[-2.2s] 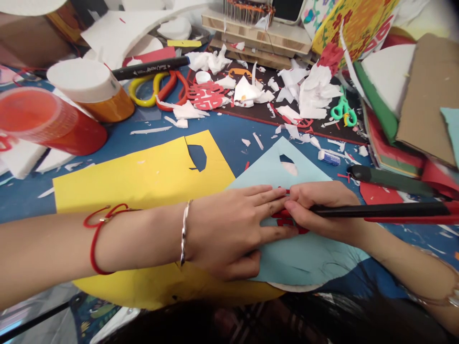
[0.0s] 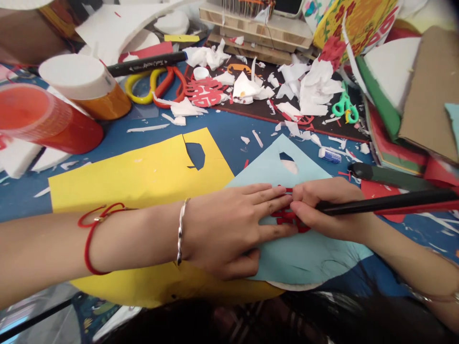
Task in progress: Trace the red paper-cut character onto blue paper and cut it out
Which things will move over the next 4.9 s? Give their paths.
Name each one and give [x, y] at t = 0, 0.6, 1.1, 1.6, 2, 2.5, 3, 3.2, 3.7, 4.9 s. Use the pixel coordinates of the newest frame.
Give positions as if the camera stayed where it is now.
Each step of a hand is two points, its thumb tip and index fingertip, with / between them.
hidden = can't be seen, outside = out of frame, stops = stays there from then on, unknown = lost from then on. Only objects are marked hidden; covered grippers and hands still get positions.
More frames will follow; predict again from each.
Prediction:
black marker pen with red tip and red cap: [377, 204] [376, 209] [376, 207] [376, 211] [378, 211] [376, 217] [384, 177] [383, 176] [378, 174] [377, 195]
left hand: [258, 257]/[299, 228] [259, 256]/[299, 229] [258, 256]/[299, 228] [258, 257]/[298, 228] [256, 257]/[297, 229] [258, 256]/[297, 226] [257, 255]/[300, 227] [269, 261]/[293, 226] [307, 289]/[313, 243] [305, 278]/[315, 242]
right hand: [293, 205]/[320, 223] [286, 205]/[309, 224] [289, 202]/[320, 219] [290, 202]/[321, 220] [289, 203]/[316, 223] [280, 208]/[302, 226] [300, 180]/[316, 199] [299, 180]/[316, 201] [300, 179]/[318, 199] [287, 189]/[310, 204]

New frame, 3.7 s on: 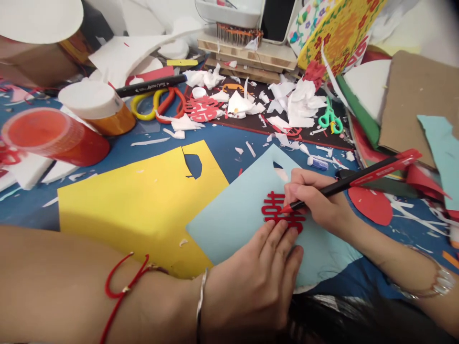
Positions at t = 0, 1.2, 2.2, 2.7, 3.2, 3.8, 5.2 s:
black marker pen with red tip and red cap: [353, 180] [353, 198] [349, 201] [345, 197] [345, 192] [337, 186] [338, 187]
left hand: [298, 291]/[304, 246] [297, 280]/[306, 245] [297, 278]/[306, 243] [295, 277]/[306, 244] stops
right hand: [288, 186]/[305, 204] [277, 195]/[299, 209] [268, 200]/[291, 211] [268, 196]/[290, 207] [271, 194]/[291, 206] [268, 193]/[289, 206] [268, 200]/[288, 212]

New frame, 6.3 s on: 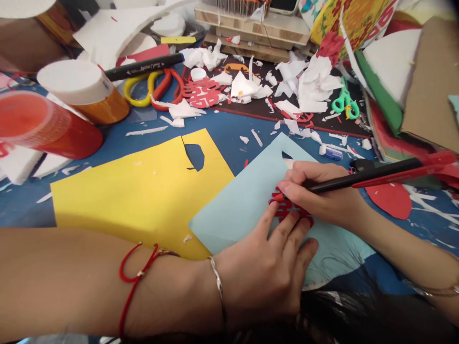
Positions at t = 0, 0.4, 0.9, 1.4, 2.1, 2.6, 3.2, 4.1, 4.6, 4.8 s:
left hand: [306, 275]/[319, 243] [308, 276]/[318, 242] [311, 284]/[318, 242] [309, 277]/[319, 242] [309, 277]/[319, 242] [307, 274]/[318, 241] stops
right hand: [281, 184]/[302, 197] [289, 185]/[315, 198] [289, 184]/[316, 195] [290, 178]/[312, 194] [285, 181]/[309, 192] [280, 185]/[304, 197] [294, 174]/[321, 189] [286, 180]/[311, 194] [293, 170]/[317, 188] [289, 172]/[313, 188]

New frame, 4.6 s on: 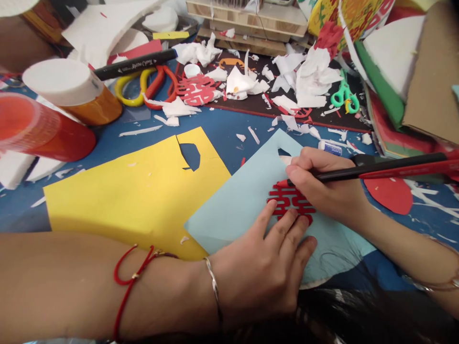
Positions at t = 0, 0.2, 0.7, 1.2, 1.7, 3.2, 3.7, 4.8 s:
black marker pen with red tip and red cap: [369, 171] [368, 172] [367, 174] [368, 166] [369, 169] [380, 150] [375, 165] [387, 167]
left hand: [305, 272]/[316, 240] [305, 272]/[317, 240] [304, 269]/[316, 239] [306, 269]/[316, 239] [304, 269]/[316, 239] [318, 301]/[308, 218] [296, 261]/[286, 204] [295, 258]/[287, 203]
right hand: [290, 168]/[315, 186] [286, 170]/[311, 186] [282, 175]/[307, 189] [290, 167]/[314, 183] [288, 168]/[315, 183] [302, 156]/[320, 176] [292, 170]/[318, 183] [304, 173]/[331, 185]

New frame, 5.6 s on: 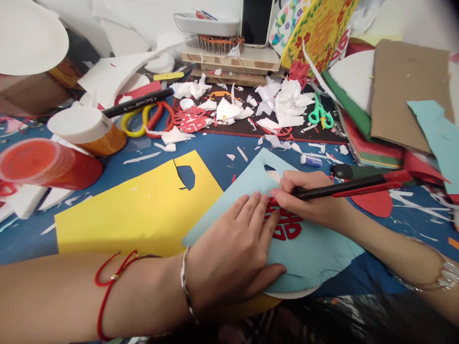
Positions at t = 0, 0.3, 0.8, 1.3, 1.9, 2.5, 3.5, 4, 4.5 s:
black marker pen with red tip and red cap: [344, 188] [346, 188] [352, 183] [353, 198] [360, 184] [360, 186] [355, 187] stops
left hand: [287, 267]/[277, 212] [287, 267]/[277, 212] [284, 268]/[285, 218] [286, 268]/[286, 221] [287, 273]/[286, 222] unknown
right hand: [273, 192]/[295, 200] [274, 191]/[297, 200] [282, 192]/[310, 203] [275, 198]/[302, 210] [290, 193]/[314, 200] [286, 197]/[312, 203] [285, 202]/[313, 208] [289, 201]/[316, 210] [290, 204]/[316, 213]

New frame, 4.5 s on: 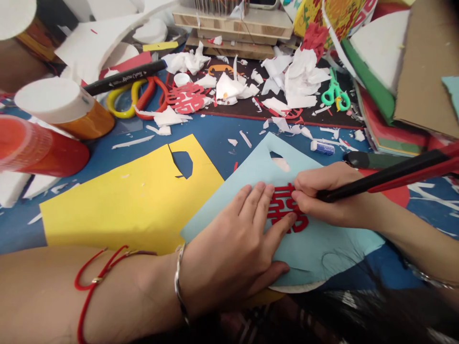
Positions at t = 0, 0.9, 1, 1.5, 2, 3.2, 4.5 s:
black marker pen with red tip and red cap: [378, 178] [371, 194] [370, 194] [370, 188] [370, 188] [369, 189] [393, 175]
right hand: [298, 195]/[328, 206] [283, 200]/[314, 215] [284, 199]/[314, 215] [290, 195]/[321, 207] [289, 190]/[320, 201] [281, 189]/[310, 200] [303, 185]/[341, 196]

